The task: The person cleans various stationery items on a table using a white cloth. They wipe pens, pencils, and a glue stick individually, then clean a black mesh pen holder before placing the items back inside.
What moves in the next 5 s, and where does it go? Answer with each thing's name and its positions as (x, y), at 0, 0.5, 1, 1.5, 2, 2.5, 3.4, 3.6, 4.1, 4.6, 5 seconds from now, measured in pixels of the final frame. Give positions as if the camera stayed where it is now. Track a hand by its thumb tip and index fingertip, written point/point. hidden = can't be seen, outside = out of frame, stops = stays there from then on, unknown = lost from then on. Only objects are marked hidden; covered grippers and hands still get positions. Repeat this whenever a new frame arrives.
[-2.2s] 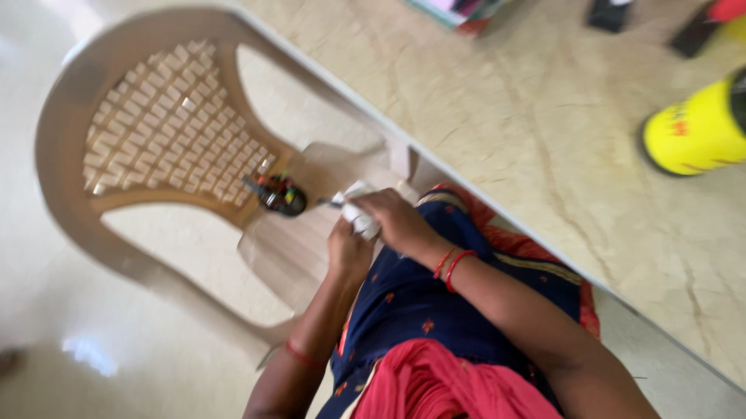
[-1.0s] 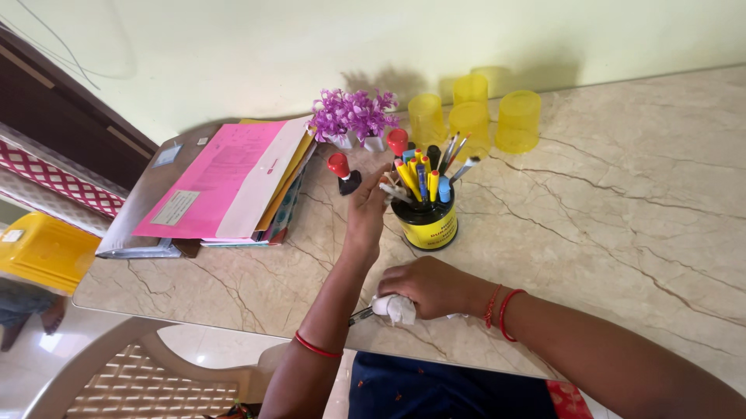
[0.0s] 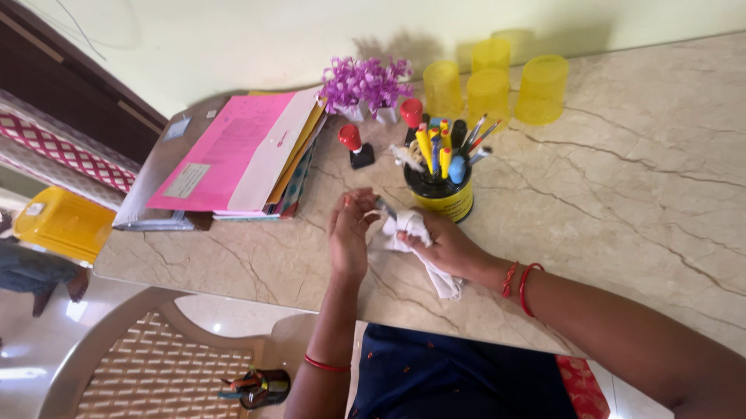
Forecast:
white cloth: (415, 236) (412, 258) (383, 244) (381, 275) (392, 286) (414, 286) (442, 260) (447, 240) (481, 158) (440, 193) (436, 200)
black pen: (386, 208) (351, 230) (369, 297) (358, 229) (338, 232) (399, 176) hidden hidden hidden hidden hidden
yellow and black pen holder: (443, 192) (443, 192) (443, 192) (443, 192) (443, 192) (443, 192) (443, 201) (439, 193) (407, 148) (395, 150) (382, 147)
left hand: (349, 198)/(370, 188) (326, 219)/(337, 215) (381, 249)/(388, 247) (363, 239)/(360, 228) (334, 230)/(330, 225) (400, 174)/(402, 167) (457, 220)/(403, 165) (454, 209)/(406, 167) (423, 159)/(367, 135) (414, 156)/(358, 142) (394, 159)/(341, 132)
right hand: (399, 240)/(397, 227) (403, 261)/(397, 244) (405, 267)/(369, 240) (404, 293)/(368, 259) (403, 285)/(383, 272) (408, 285)/(404, 268) (440, 272)/(454, 258) (446, 244)/(459, 237) (482, 178)/(484, 147) (446, 231)/(432, 184) (448, 238)/(432, 191)

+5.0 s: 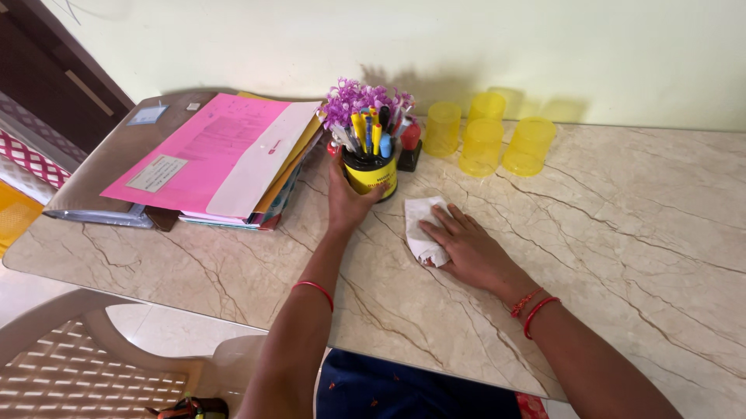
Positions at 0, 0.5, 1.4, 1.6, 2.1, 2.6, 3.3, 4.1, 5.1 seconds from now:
white cloth: (424, 230) (413, 228) (295, 249) (295, 246) (313, 261) (270, 267) (278, 272) (252, 287) hidden
black mesh pen holder: (207, 410) (207, 410) (207, 410) (207, 410) (207, 410) (207, 410) (207, 410) outside (323, 264)
bunch of colored pens and pencils: (175, 410) (175, 410) (175, 410) (175, 410) (175, 410) (175, 410) (175, 410) outside (285, 243)
left hand: (387, 184)/(339, 149) (357, 191)/(337, 191) (288, 235)/(286, 217) (286, 240)/(287, 224) (296, 265)/(303, 253) (288, 287)/(273, 264) outside outside (317, 297)/(267, 238)
right hand: (432, 269)/(422, 222) (420, 255)/(406, 232) (292, 264)/(283, 236) (306, 253)/(289, 237) (326, 250)/(314, 250) (297, 277)/(283, 269) (296, 281)/(285, 280) (272, 318)/(249, 289) (315, 314)/(302, 243)

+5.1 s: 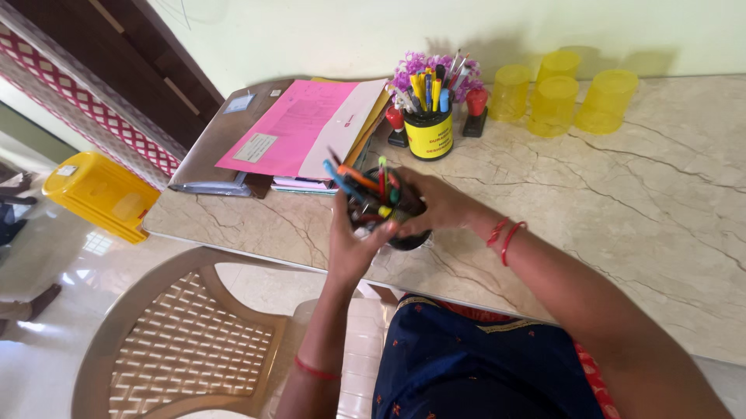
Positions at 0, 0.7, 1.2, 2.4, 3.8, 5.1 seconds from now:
white cloth: hidden (365, 222) (365, 222) (365, 222) (365, 222) (369, 197)
black mesh pen holder: (394, 215) (516, 170) (521, 169) (585, 150) (535, 137) (339, 229)
bunch of colored pens and pencils: (366, 186) (477, 153) (470, 180) (510, 183) (503, 195) (503, 195)
yellow glue bottle: (390, 213) (514, 181) (511, 185) (535, 229) stops
left hand: (399, 223)/(355, 176) (480, 148)/(468, 130) (449, 144)/(457, 144) (483, 187)/(505, 172) (510, 208)/(505, 168) (356, 242)/(347, 233)
right hand: (398, 236)/(382, 183) (531, 200)/(517, 137) (539, 176)/(547, 127) (595, 137)/(599, 111) (599, 116)/(567, 106) (379, 207)/(381, 207)

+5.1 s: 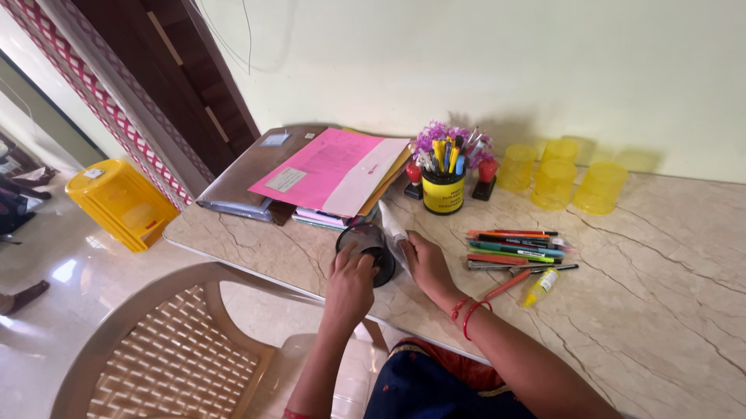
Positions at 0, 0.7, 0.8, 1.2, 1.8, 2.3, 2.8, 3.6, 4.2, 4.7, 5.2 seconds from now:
white cloth: (394, 230) (392, 233) (387, 235) (393, 247) (402, 263) (391, 260) (406, 247) (409, 225) (413, 230) (415, 228) (411, 239)
black mesh pen holder: (366, 253) (371, 251) (371, 251) (371, 251) (371, 251) (371, 251) (371, 251) (400, 248) (396, 243) (378, 233) (378, 226)
left hand: (379, 267)/(372, 258) outside outside outside outside outside (359, 282)/(348, 254) (383, 222)/(402, 223) (368, 229)/(398, 228) (349, 230)/(375, 219) (354, 231)/(386, 226)
right hand: (401, 241)/(403, 242) (395, 253)/(401, 254) (393, 259)/(399, 257) (399, 272)/(399, 261) (408, 285)/(406, 272) (401, 275)/(403, 272) (426, 247)/(420, 250) (397, 275)/(404, 224) (396, 278)/(414, 214) (421, 254)/(418, 229) (410, 270)/(399, 239)

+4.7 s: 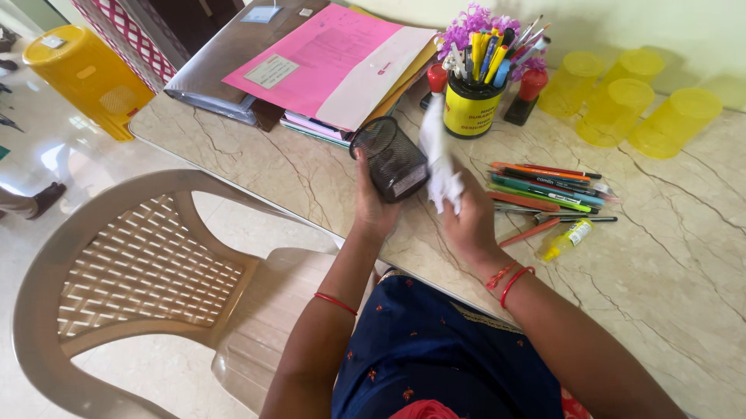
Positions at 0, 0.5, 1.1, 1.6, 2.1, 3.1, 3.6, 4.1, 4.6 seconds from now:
white cloth: (439, 157) (433, 171) (436, 163) (511, 135) (461, 164) (424, 191) (424, 199) (414, 199) (423, 188)
black mesh pen holder: (390, 159) (392, 150) (411, 163) (436, 166) (424, 166) (438, 196) (435, 201) (425, 199) (433, 191)
left hand: (355, 153)/(389, 140) (361, 154)/(401, 151) (418, 179)/(396, 138) (444, 194)/(414, 142) (424, 182)/(397, 129) (387, 170)/(424, 158) (400, 182)/(426, 155) (394, 174)/(419, 165) (405, 175)/(419, 165)
right hand: (442, 191)/(444, 160) (426, 210)/(418, 172) (441, 191)/(444, 163) (490, 158)/(503, 138) (439, 178)/(448, 150) (427, 216)/(425, 201) (419, 219)/(408, 201) (417, 229)/(401, 201) (425, 214)/(411, 191)

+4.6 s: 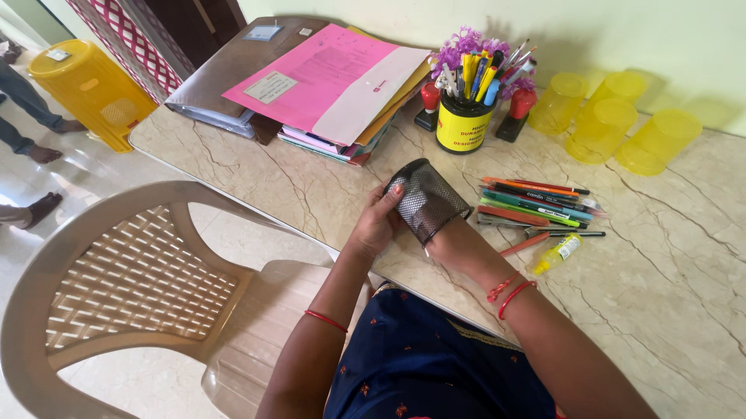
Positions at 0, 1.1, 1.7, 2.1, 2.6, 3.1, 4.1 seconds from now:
white cloth: (417, 198) (413, 197) (409, 202) (412, 197) (442, 195) (402, 198) (424, 191)
black mesh pen holder: (427, 201) (422, 200) (428, 194) (426, 195) (378, 170) (387, 176) (392, 199)
left hand: (399, 186)/(413, 176) (394, 195)/(410, 180) (401, 194)/(410, 167) (402, 195)/(410, 169) (355, 171)/(364, 155) (377, 184)/(379, 164) (377, 193)/(370, 152)
right hand: (418, 223)/(405, 201) (414, 234)/(396, 200) (417, 225)/(412, 198) (414, 216)/(410, 198) (450, 185)/(451, 168) (415, 221)/(396, 201) (421, 206)/(424, 167)

